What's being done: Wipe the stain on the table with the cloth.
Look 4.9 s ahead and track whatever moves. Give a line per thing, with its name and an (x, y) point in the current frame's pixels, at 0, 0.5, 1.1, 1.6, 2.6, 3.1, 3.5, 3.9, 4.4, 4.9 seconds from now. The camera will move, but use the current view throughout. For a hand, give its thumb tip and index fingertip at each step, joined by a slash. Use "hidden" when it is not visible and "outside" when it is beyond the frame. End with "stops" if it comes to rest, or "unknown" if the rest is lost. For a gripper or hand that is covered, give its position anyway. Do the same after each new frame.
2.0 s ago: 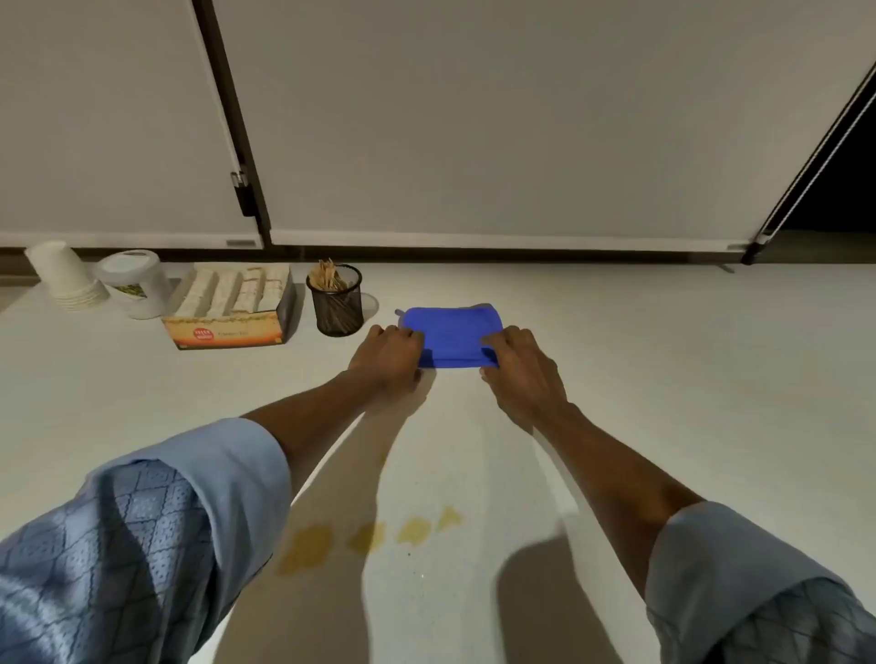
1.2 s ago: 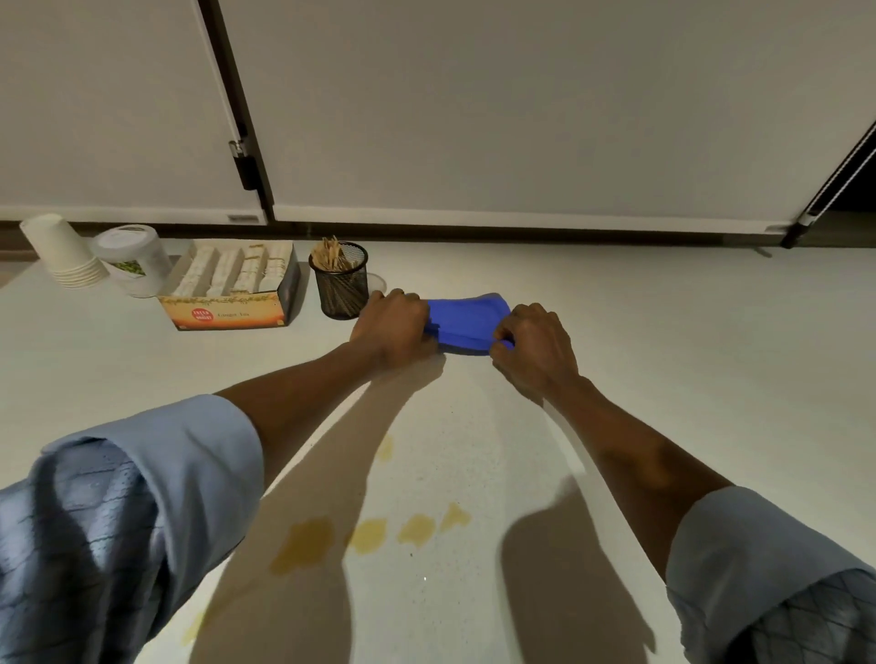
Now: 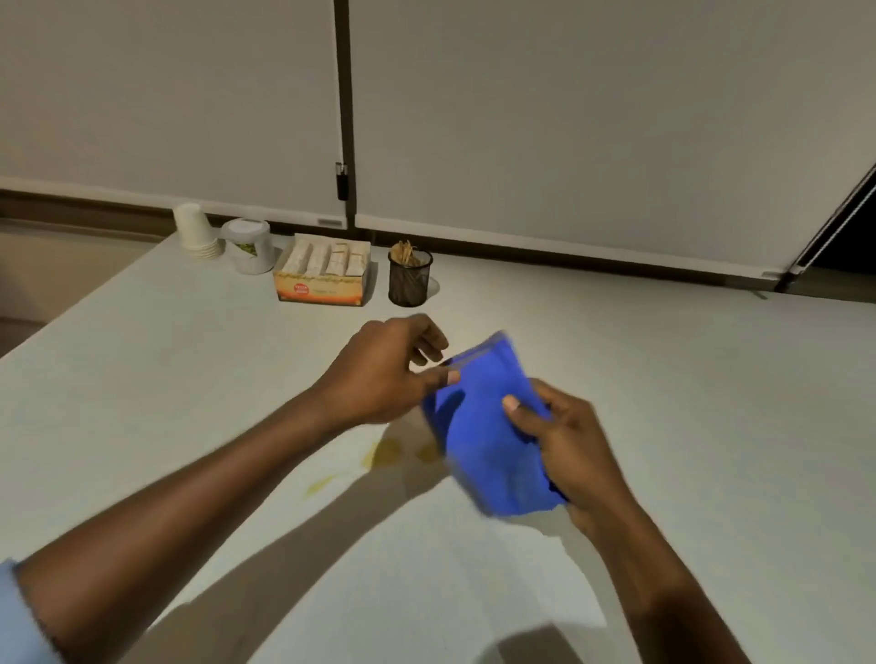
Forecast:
blue cloth: (490, 431) (502, 451) (489, 419) (491, 408) (430, 414) (409, 430) (362, 469) (300, 471) (334, 420) (384, 416)
left hand: (459, 373)/(445, 346) (441, 641)/(401, 545) (434, 641)/(392, 544) (435, 646)/(394, 550) (292, 625)/(247, 515) (214, 585)/(182, 485) (178, 590)/(179, 481) (208, 571)/(193, 456) (243, 571)/(215, 459) (260, 562)/(218, 447)
right hand: (506, 397)/(495, 386) (484, 475)/(462, 433) (458, 436)/(447, 404) (456, 422)/(448, 391) (390, 428)/(391, 396) (368, 444)/(369, 410) (335, 508)/(323, 460) (264, 514)/(260, 462) (295, 442)/(300, 405) (344, 431)/(352, 397)

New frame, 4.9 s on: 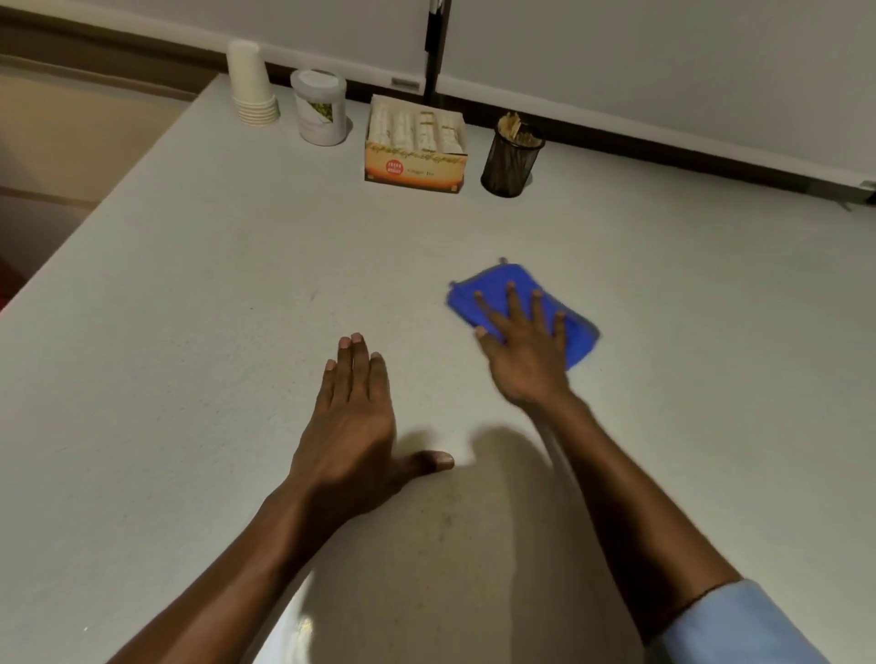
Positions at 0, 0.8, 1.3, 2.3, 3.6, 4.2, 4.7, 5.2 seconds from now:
blue cloth: (523, 315) (516, 365) (497, 320) (688, 320) (639, 303) (565, 340) (502, 377) (636, 309)
left hand: (457, 451)/(377, 340) (468, 443)/(391, 338) (508, 444)/(425, 338) (587, 489)/(549, 365) (657, 542)/(604, 401) (492, 469)/(398, 352) (459, 468)/(372, 356) (465, 479)/(405, 352)
right hand: (481, 329)/(482, 293) (479, 396)/(474, 349) (460, 343)/(456, 306) (645, 317)/(649, 293) (605, 324)/(595, 293) (520, 344)/(524, 311) (462, 414)/(463, 371) (591, 299)/(603, 281)

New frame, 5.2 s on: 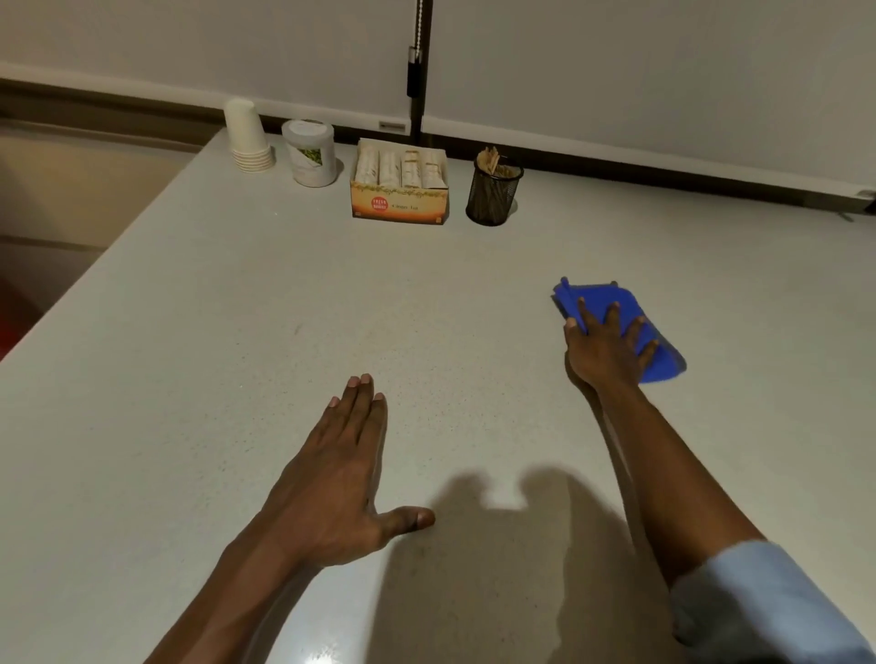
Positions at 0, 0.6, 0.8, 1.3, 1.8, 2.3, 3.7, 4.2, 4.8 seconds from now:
blue cloth: (619, 330) (443, 352) (455, 379) (636, 322) (599, 397) (388, 344) (622, 319) (489, 365) (560, 405)
left hand: (435, 508)/(377, 381) (446, 510)/(376, 381) (479, 514)/(402, 388) (497, 521)/(414, 396) (443, 506)/(356, 396) (419, 502)/(334, 397) (539, 558)/(489, 428) (503, 497)/(477, 453) (557, 386)/(531, 309)
right hand: (573, 322)/(585, 304) (412, 386)/(400, 349) (424, 423)/(411, 375) (596, 329)/(600, 306) (549, 396)/(559, 360) (349, 381)/(345, 340) (578, 320)/(585, 297) (471, 403)/(449, 366) (579, 384)/(560, 402)

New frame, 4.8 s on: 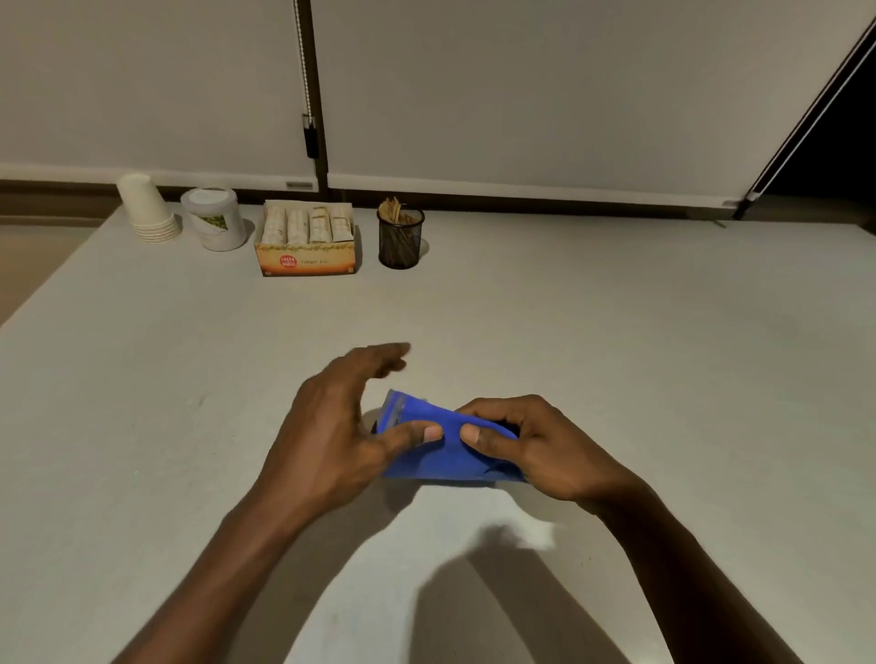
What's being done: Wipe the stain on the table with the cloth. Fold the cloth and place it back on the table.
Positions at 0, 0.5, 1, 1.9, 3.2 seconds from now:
blue cloth: (446, 444) (416, 404) (423, 368) (497, 237) (475, 255)
left hand: (438, 427)/(410, 355) (383, 360)/(384, 354) (399, 316)/(406, 307) (450, 240)/(460, 237) (443, 285)/(448, 262)
right hand: (464, 420)/(450, 440) (525, 395)/(527, 384) (502, 393)/(500, 380) (536, 255)/(536, 248) (509, 283)/(498, 255)

